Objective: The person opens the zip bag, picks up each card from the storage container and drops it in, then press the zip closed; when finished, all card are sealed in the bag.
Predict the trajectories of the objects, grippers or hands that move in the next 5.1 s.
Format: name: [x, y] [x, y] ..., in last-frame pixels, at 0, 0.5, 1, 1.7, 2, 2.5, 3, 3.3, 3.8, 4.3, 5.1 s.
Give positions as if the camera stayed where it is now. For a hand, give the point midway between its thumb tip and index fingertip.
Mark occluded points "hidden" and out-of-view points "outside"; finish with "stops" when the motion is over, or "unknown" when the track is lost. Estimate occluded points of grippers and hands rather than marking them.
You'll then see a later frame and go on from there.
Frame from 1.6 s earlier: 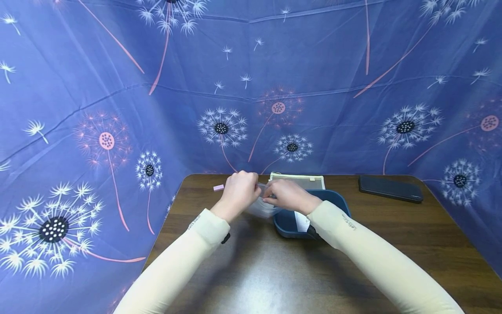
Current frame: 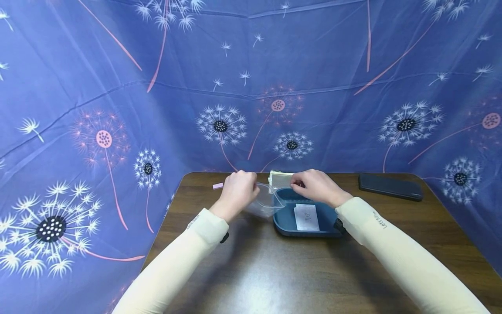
white paper card: [307, 217] [307, 217] [307, 217] [307, 215] [307, 216] [310, 214] [310, 210] [309, 201] [302, 185] [285, 180] [266, 198]
right hand: [297, 188] [310, 205] [311, 213] [314, 214] [317, 212] [321, 204] [321, 200] [321, 193] [319, 179] [304, 175] [282, 194]

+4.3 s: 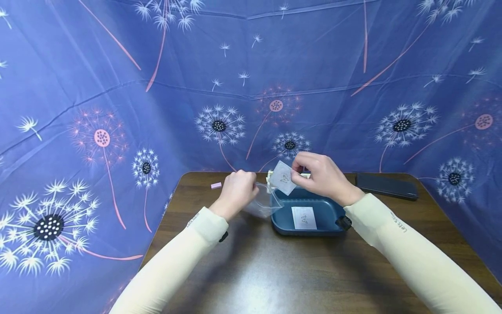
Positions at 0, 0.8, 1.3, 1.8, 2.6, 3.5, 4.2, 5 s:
white paper card: [283, 178] [265, 196] [260, 201] hidden hidden hidden hidden hidden
right hand: [301, 174] [280, 193] [271, 199] [267, 201] [275, 187] [305, 203] [309, 216] [311, 216]

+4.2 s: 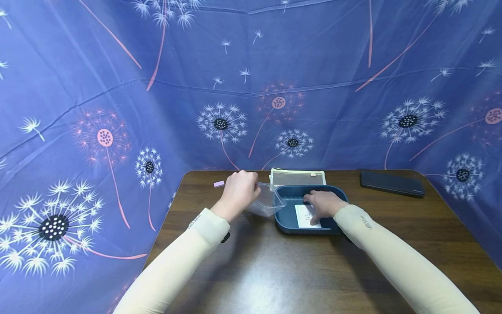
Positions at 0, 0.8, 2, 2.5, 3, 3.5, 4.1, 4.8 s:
white paper card: [307, 216] [309, 215] [302, 200] [292, 177] [276, 188] [265, 197] [260, 204] hidden
right hand: [312, 215] [315, 215] [312, 195] [308, 176] [293, 186] [280, 195] [271, 200] [268, 197]

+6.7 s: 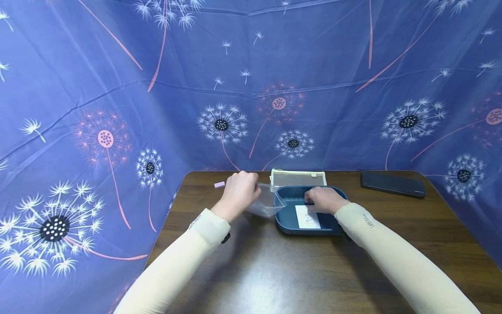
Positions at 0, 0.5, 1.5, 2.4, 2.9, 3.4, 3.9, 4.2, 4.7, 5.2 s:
white paper card: [307, 217] [307, 217] [308, 213] [304, 189] [284, 183] [275, 191] [266, 200] [262, 205] hidden hidden
right hand: [313, 209] [314, 214] [319, 204] [319, 185] [301, 181] [291, 188] [279, 197] [272, 199] [269, 202] [268, 196]

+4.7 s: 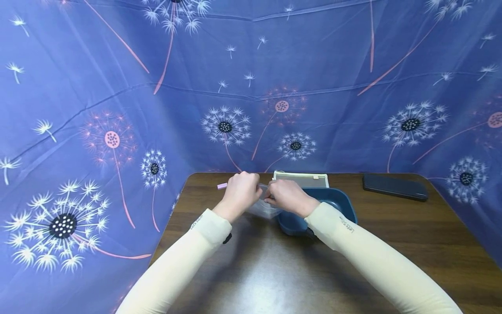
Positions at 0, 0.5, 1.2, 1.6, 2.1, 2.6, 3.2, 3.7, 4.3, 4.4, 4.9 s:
clear plastic zip bag: [263, 204] [263, 203] [261, 201] [259, 200] [253, 202] [251, 208] [248, 210] [251, 212] [250, 213] [249, 212] [242, 215]
left hand: [260, 189] [257, 189] [254, 190] [247, 191] [248, 195] [241, 200] [240, 203] [252, 205] [247, 201] [243, 200] [240, 202]
right hand: [271, 203] [271, 197] [279, 201] [276, 204] [273, 197] [272, 197] [255, 203] [254, 205] [258, 203] [259, 202] [244, 202]

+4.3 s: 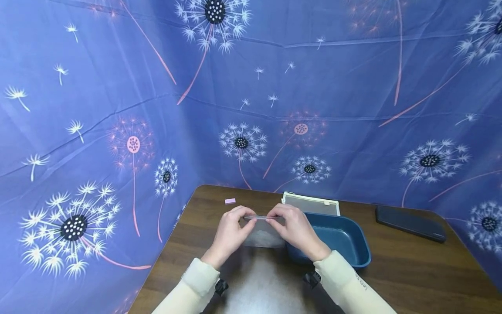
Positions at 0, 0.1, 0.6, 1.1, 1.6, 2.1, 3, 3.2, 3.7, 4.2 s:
clear plastic zip bag: [262, 233] [261, 232] [254, 234] [253, 235] [258, 234] [262, 232] [262, 230] [262, 230] [261, 229] [258, 247]
left hand: [260, 220] [256, 218] [253, 220] [253, 220] [254, 220] [254, 218] [250, 217] [249, 217] [247, 214] [242, 221]
right hand: [271, 223] [272, 222] [256, 220] [256, 221] [261, 220] [271, 218] [288, 220] [290, 219] [291, 217] [286, 224]

